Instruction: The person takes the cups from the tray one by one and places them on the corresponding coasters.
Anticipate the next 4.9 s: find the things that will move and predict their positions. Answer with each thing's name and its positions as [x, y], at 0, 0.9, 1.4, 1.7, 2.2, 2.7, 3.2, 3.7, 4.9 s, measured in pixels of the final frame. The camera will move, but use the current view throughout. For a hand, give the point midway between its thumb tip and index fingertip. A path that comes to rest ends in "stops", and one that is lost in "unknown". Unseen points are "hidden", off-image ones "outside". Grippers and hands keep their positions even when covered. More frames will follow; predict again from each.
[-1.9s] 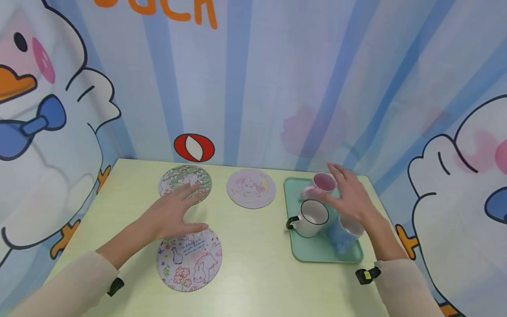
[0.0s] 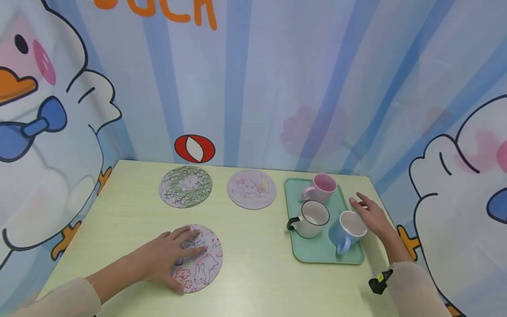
round floral coaster with bunny drawing: [190, 258] [190, 258] [192, 256] [194, 254] [198, 250] [202, 245] [206, 242] [209, 240] [213, 235]
right hand: [346, 193] [343, 203] stops

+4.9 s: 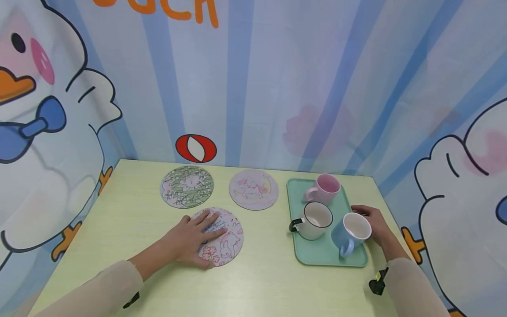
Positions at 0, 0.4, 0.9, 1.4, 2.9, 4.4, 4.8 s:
left hand: [222, 240] [224, 238] [227, 239] [228, 239] [272, 214] [296, 220] [296, 222]

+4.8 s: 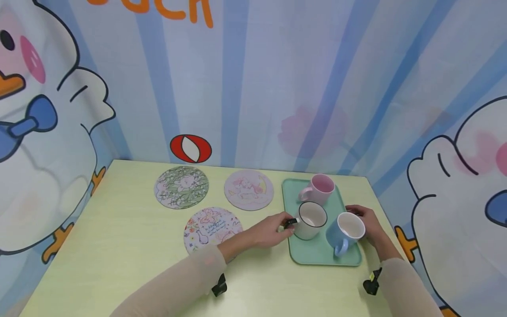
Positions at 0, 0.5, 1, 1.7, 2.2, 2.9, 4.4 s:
white mug with black rim and handle: [310, 221] [310, 221] [310, 221] [311, 221] [303, 217] [286, 209] [246, 193]
left hand: [291, 221] [293, 220] [292, 219] [292, 216] [285, 211] [269, 202] [231, 190]

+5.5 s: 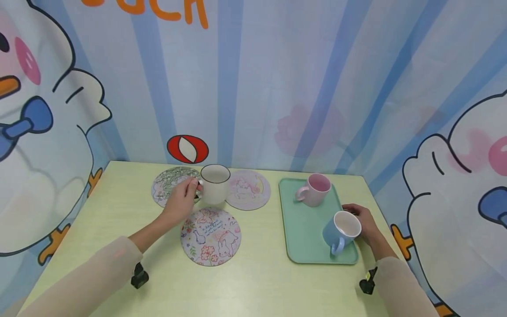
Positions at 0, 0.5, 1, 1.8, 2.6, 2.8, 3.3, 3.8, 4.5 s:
white mug with black rim and handle: [215, 184] [201, 179] [193, 176] [177, 168] [176, 176] stops
left hand: [203, 183] [191, 179] [184, 177] [174, 175] [175, 182] stops

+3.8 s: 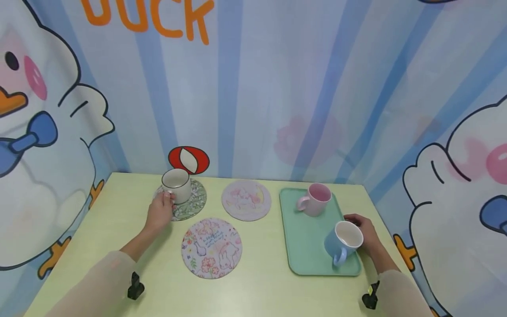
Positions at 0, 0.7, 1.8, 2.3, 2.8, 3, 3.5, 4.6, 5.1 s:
left hand: [177, 192] [177, 193] [175, 173] [212, 162] [228, 163] [233, 165] [249, 172] [277, 187] [285, 192]

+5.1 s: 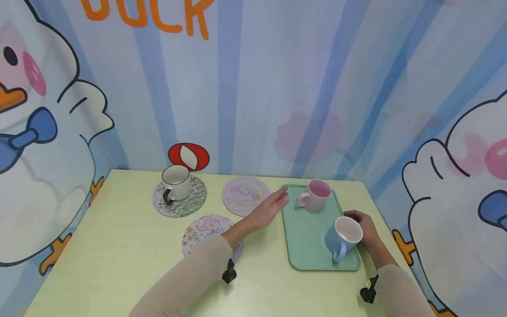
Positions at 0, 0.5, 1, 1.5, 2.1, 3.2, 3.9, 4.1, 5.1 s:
pink mug: [316, 195] [316, 195] [317, 196] [315, 196] [309, 204] [307, 206] [303, 202] [298, 197] [273, 185]
left hand: [285, 188] [290, 191] [296, 192] [302, 200] [299, 209] [298, 206] [292, 202] [288, 198] [264, 189]

